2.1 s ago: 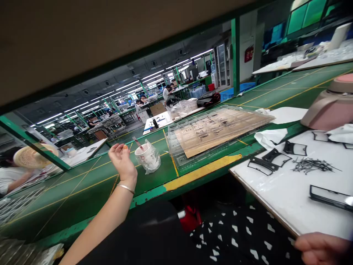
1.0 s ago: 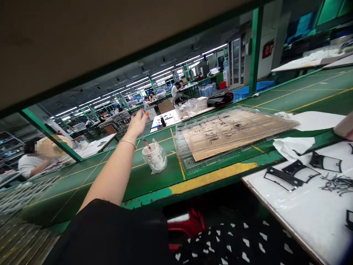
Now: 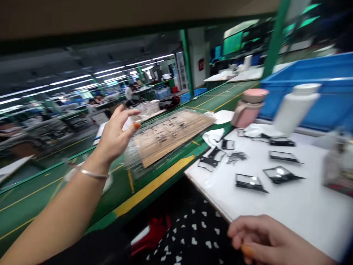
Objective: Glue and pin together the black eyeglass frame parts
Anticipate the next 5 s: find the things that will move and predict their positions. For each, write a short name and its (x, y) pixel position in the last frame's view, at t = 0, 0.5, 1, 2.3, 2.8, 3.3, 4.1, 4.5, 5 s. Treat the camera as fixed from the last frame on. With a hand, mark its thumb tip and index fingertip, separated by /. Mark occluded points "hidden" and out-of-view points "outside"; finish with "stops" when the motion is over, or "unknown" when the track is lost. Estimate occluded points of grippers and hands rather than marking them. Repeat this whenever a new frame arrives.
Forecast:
black plastic frame part with clear lens: (250, 183) (250, 183) (248, 184) outside hidden hidden outside outside outside
left hand: (143, 124)/(143, 113) (267, 185)/(268, 172) (253, 193)/(253, 177) outside outside outside outside outside outside
right hand: (244, 257)/(232, 246) outside/(235, 253) outside/(230, 240) unknown

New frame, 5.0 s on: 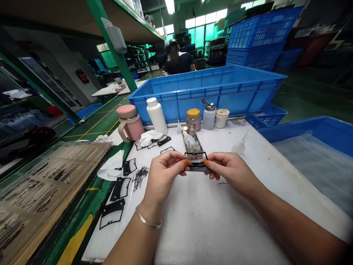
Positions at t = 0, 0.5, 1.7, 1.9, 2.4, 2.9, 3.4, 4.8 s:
left hand: (190, 160)/(187, 160) (198, 168)/(199, 169) (195, 163)/(197, 163) (195, 163)/(198, 163) (195, 163)/(197, 164) (193, 162)/(197, 164) (195, 163)/(198, 164) (197, 163)/(186, 152)

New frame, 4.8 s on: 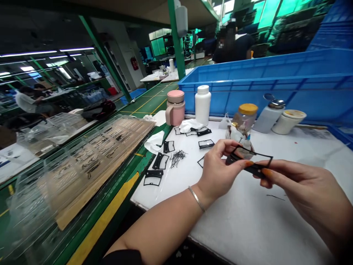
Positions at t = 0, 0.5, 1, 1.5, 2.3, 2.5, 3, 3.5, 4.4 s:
black plastic frame part with clear lens: (250, 161) (253, 159) (254, 159) (254, 159) (247, 164) (247, 165) (247, 164) (247, 165) (252, 168)
thin black pin strip: hidden hidden hidden (191, 141) (244, 167) (245, 167) (245, 167) (245, 167) (248, 170)
left hand: (255, 162)/(242, 147) (197, 139)/(199, 137) (181, 153)/(186, 154) (191, 142)/(196, 138) (239, 166)/(237, 166) (238, 165)/(237, 166) (236, 164)/(235, 166) (237, 163)/(232, 165) (243, 166)/(237, 166)
right hand: (260, 169)/(255, 166) (263, 164)/(261, 163) (264, 163)/(259, 163) (264, 163)/(259, 164) (258, 163)/(247, 165) (257, 164)/(247, 166) (258, 164)/(250, 165) (257, 165)/(249, 166) (251, 172)/(247, 168)

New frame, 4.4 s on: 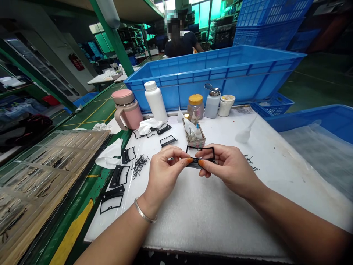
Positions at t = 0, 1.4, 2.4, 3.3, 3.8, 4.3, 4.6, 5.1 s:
black plastic frame part with clear lens: (200, 157) (197, 157) (198, 155) (173, 147) (180, 148) (188, 153) (189, 154) (190, 155)
translucent glue squeeze bottle: (243, 135) (243, 135) (243, 135) (243, 135) (249, 119) (236, 151) (232, 154) (227, 157)
right hand: (198, 161)/(196, 158) (199, 155)/(193, 157) (211, 146)/(206, 165) (246, 136)/(247, 123) (243, 122)/(251, 107) (232, 154)/(236, 145) (228, 155)/(230, 147) (222, 161)/(226, 152)

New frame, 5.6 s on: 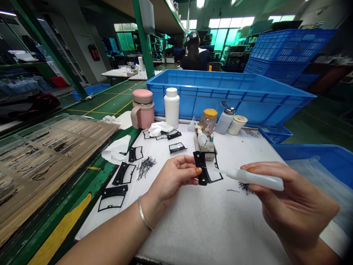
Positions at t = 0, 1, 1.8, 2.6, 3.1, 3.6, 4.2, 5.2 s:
translucent glue squeeze bottle: (256, 179) (257, 180) (258, 180) (263, 175) (261, 175) (261, 175) (260, 159) (247, 155)
left hand: (204, 169)/(200, 164) (205, 170)/(202, 164) (205, 170)/(202, 164) (209, 174)/(204, 168) (209, 174)/(205, 168) (209, 174)/(203, 168) (206, 172)/(203, 167) (204, 168)/(200, 163)
right hand: (245, 181)/(252, 172) (245, 182)/(252, 174) (246, 181)/(253, 173) (250, 176)/(260, 168) (250, 175)/(259, 168) (248, 175)/(258, 168) (255, 164)/(260, 153) (227, 169)/(220, 172)

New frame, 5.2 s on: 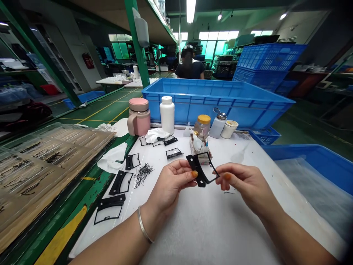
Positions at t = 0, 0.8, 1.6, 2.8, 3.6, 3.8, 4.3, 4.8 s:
black plastic frame part with clear lens: (202, 169) (211, 182) (206, 187) (208, 182) (204, 174) (204, 175) (205, 175) (208, 182)
left hand: (200, 173)/(197, 168) (201, 187)/(211, 189) (207, 188)/(199, 177) (203, 174)/(197, 176) (199, 169)/(193, 170) (199, 170)/(194, 171) (199, 170)/(194, 170) (202, 174)/(197, 176)
right hand: (221, 172)/(215, 176) (217, 176)/(224, 192) (215, 184)/(223, 196) (216, 177)/(216, 187) (215, 181)/(224, 197) (215, 183)/(224, 197) (215, 183)/(223, 196) (223, 172)/(221, 163)

